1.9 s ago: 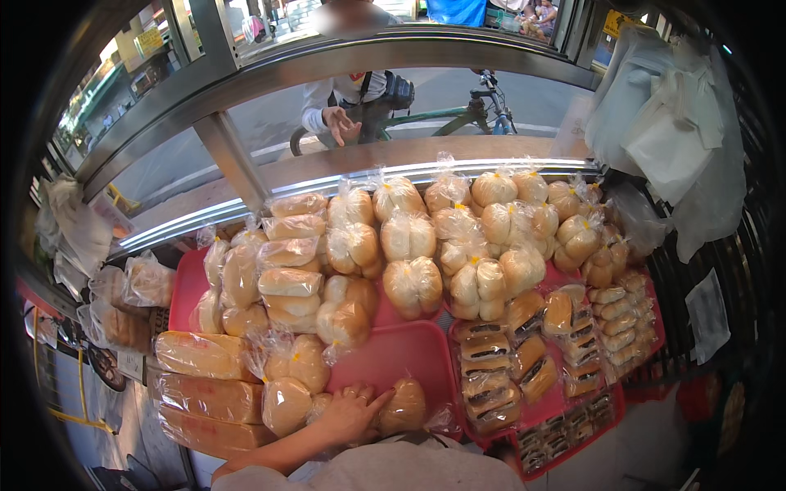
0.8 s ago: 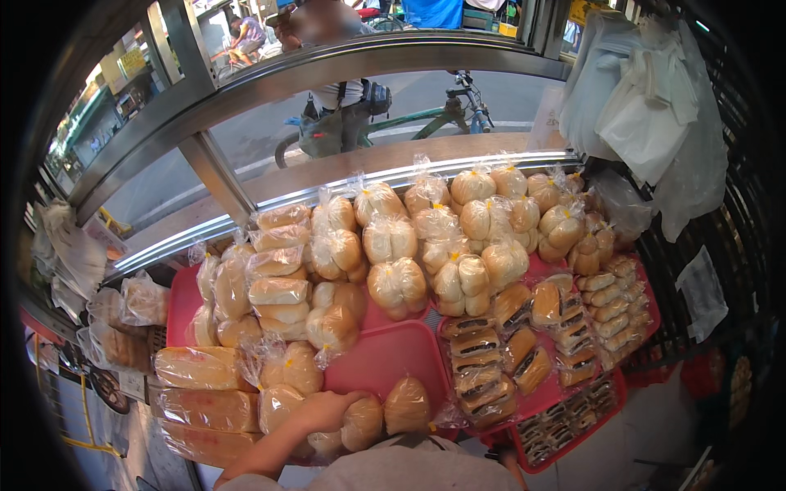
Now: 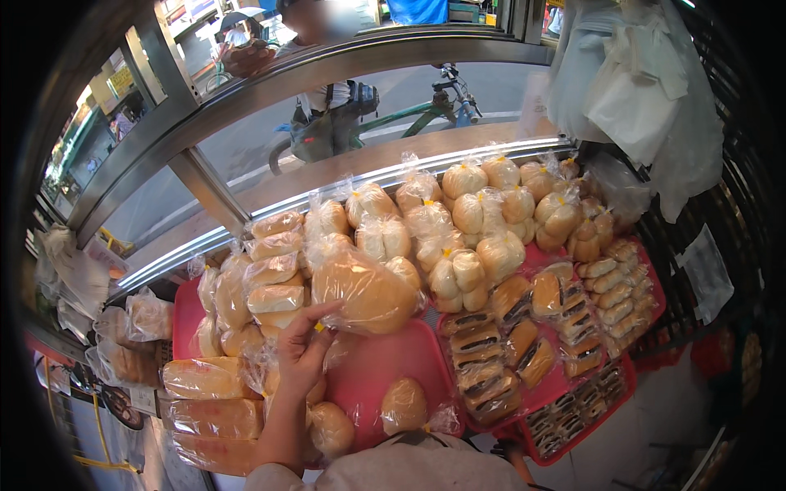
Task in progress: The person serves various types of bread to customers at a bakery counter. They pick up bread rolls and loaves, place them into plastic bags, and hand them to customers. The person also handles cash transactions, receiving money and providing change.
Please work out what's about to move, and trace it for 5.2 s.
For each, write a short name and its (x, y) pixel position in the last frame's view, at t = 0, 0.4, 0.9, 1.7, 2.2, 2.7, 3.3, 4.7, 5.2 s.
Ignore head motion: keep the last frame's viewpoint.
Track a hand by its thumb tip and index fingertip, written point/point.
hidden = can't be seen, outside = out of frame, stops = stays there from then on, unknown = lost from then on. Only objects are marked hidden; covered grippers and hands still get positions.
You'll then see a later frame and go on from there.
bagged golden bread loaf: (366, 295) (394, 340) (405, 366) stops
bagged bread loaf with yellow tie: (404, 406) (404, 406) (395, 428) (403, 422) stops
white plastic carrier bag: hidden hidden hidden (70, 326) (70, 326) (70, 326) (62, 330) outside outside
left hand: (332, 334)/(336, 306) (379, 376)/(382, 348) (398, 450)/(383, 417) outside (161, 455)/(161, 455) (95, 347)/(98, 345) (77, 346)/(77, 348) outside outside
right hand: (500, 438)/(495, 439) (507, 428)/(502, 429) (488, 410)/(485, 411) (195, 475)/(194, 474) (115, 394)/(115, 393) (132, 386)/(131, 382) (144, 414)/(144, 408) outside outside

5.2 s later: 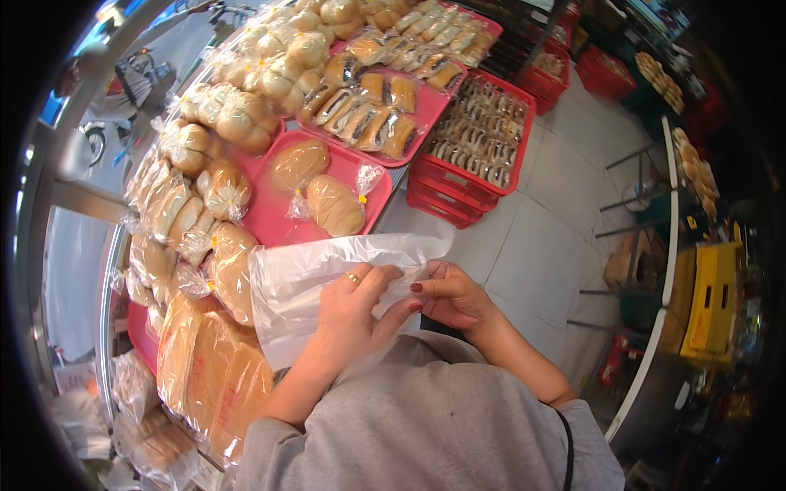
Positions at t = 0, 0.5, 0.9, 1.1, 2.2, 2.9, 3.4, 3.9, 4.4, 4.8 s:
bagged pale sliced loaf: (285, 273) (285, 273) (285, 273) (285, 273) (285, 273) (192, 219) (344, 82) (266, 25) (166, 24) (135, 31)
white plastic carrier bag: (325, 282) (440, 208) (426, 175) (409, 160) (379, 121) (328, 126) (353, 95) (276, 49) (190, 41) (143, 24)
left hand: (399, 293)/(389, 267) (454, 204)/(439, 200) (424, 172)/(421, 179) (402, 148)/(404, 156) (353, 92)/(348, 88) (201, 222)/(168, 228) (354, 86)/(346, 64) (238, 7)/(225, 7) unknown
right hand: (419, 284)/(399, 270) (453, 199)/(432, 193) (449, 147)/(452, 167) (423, 150)/(415, 155) (370, 117)/(362, 118) (351, 88)/(329, 69) (367, 37)/(340, 38) outside unknown

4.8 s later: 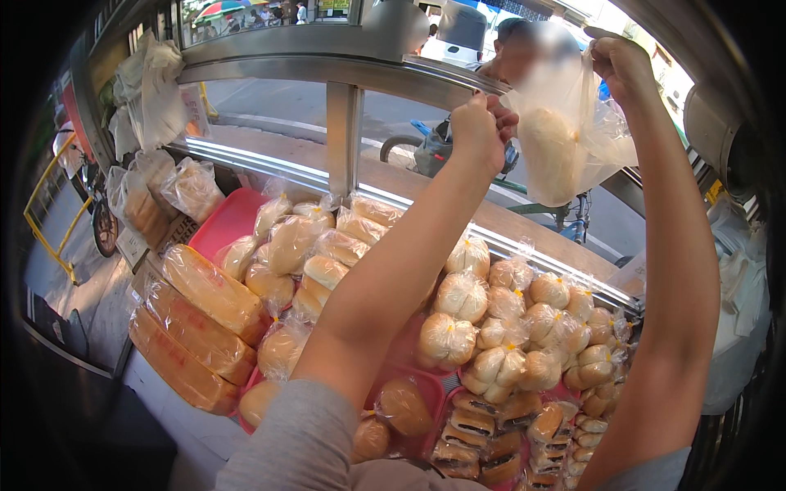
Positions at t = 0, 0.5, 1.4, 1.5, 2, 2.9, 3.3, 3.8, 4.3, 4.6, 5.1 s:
bagged golden bread loaf: (404, 406) (404, 406) (404, 406) (404, 406) (404, 406) (388, 387) (362, 385) (362, 385) (362, 385) (362, 385) hidden
white plastic carrier bag: (559, 129) (612, 51) hidden hidden hidden hidden (544, 151) (544, 151) (544, 151) hidden hidden
left hand: (481, 98)/(495, 100) (397, 342)/(403, 322) (351, 389)/(382, 398) (351, 391)/(383, 401) (378, 428)/(375, 430) (383, 409)/(397, 401) (332, 339)/(331, 330) (396, 274)/(388, 258) (415, 304)/(431, 280) outside outside
right hand: (596, 45)/(585, 30) (516, 47)/(499, 30) (489, 488)/(486, 479) outside/(476, 483) (409, 490)/(404, 479) outside outside outside outside outside outside

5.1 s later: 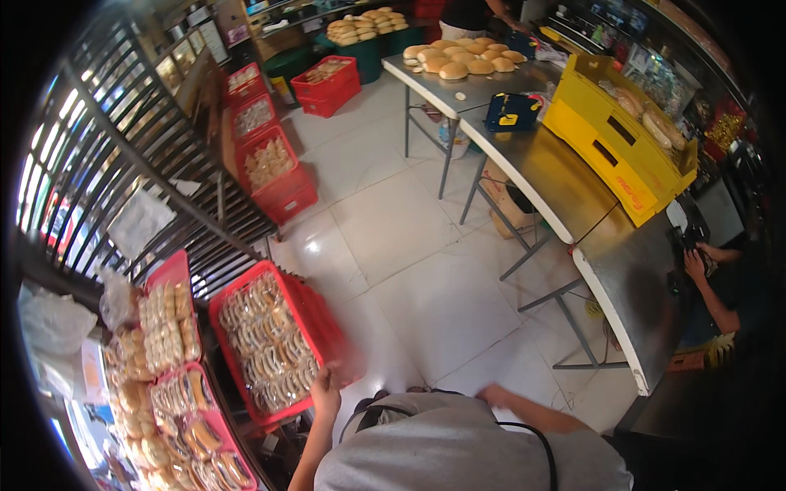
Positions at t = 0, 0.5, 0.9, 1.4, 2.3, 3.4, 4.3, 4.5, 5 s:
clear plastic bread bag: hidden (535, 94) (535, 94) (535, 94) (542, 110) (496, 50) (493, 60) (504, 62) (503, 61)
left hand: (334, 370)/(340, 363) (344, 282)/(350, 273) (361, 192)/(367, 188) (422, 104)/(429, 103) (537, 125)/(537, 125) (504, 53)/(506, 53) (493, 72)/(499, 70) (502, 74)/(502, 70) (514, 67)/(512, 70)
right hand: (475, 399)/(474, 402) (474, 349)/(468, 349) (450, 255)/(448, 250) (468, 137)/(468, 136) (488, 96)/(489, 95) (491, 68)/(495, 70) (498, 76)/(499, 77) (519, 78)/(511, 80) (510, 61)/(500, 67)

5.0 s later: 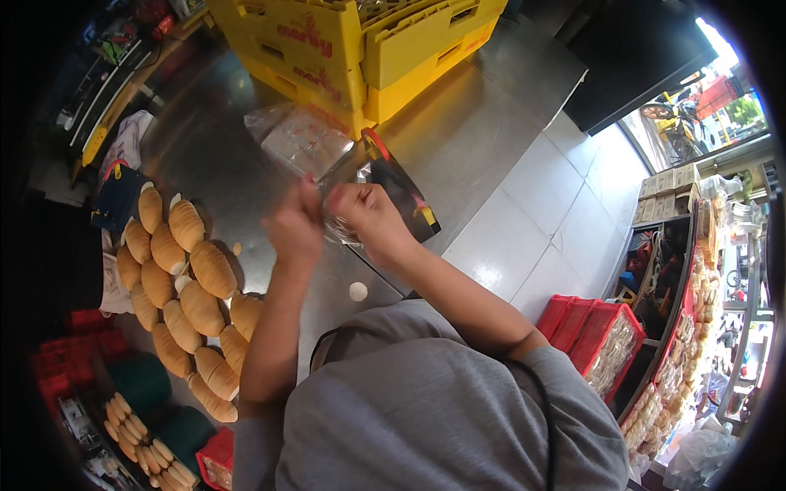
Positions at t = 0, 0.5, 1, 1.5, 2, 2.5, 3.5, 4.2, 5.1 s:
clear plastic bread bag: (344, 209) (345, 228) (342, 236) (395, 188) (382, 191) (343, 307) (385, 315) (399, 272) (399, 264)
sliced oval bread loaf: (248, 315) (248, 315) (248, 315) (248, 315) (248, 315) (248, 315) (312, 310) (298, 275) (301, 276)
round bread end slice: (357, 291) (357, 291) (357, 291) (357, 291) (325, 325) (297, 354) hidden hidden hidden
left hand: (316, 182)/(313, 188) (332, 212)/(332, 218) (343, 219)/(342, 217) (366, 234)/(369, 218) (417, 268)/(419, 263) (308, 358)/(301, 353) (293, 277)/(289, 278) (269, 253)/(272, 248) (275, 250)/(275, 254)
right hand: (326, 189)/(341, 218) (345, 195)/(350, 207) (347, 193)/(353, 202) (412, 110)/(408, 118) (373, 107)/(372, 120) (329, 335)/(319, 336) (352, 340)/(343, 340) (337, 305)/(332, 306) (346, 306)/(340, 309)

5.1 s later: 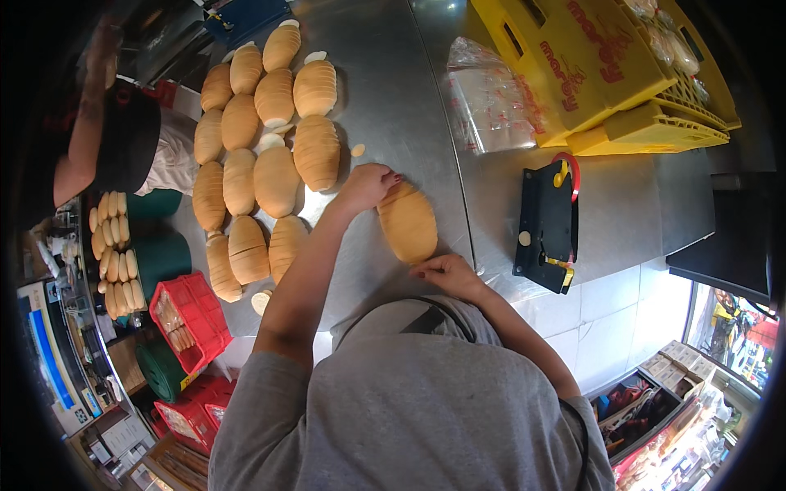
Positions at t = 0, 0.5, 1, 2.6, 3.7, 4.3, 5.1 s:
clear plastic bread bag: (510, 288) (499, 281) (465, 289) (453, 259) (447, 269) (484, 282) (474, 273)
sliced oval bread loaf: (408, 223) (444, 211) (381, 186) (417, 200) (437, 217) (469, 243) (456, 231)
pale bread heel slice: hidden hidden (353, 166) (353, 166) (353, 166) (353, 166) (447, 224)
left hand: (395, 178)/(389, 180) (453, 219)/(445, 194) (423, 221)/(433, 208) (410, 208)/(384, 170) (427, 228)/(422, 194) (443, 255)/(465, 246) (445, 223)/(451, 196)
right hand: (421, 274)/(412, 272) (432, 240)/(441, 240) (454, 255)/(458, 242) (460, 204)/(458, 201) (457, 245)/(453, 238) (456, 253)/(470, 209) (446, 250)/(460, 201)

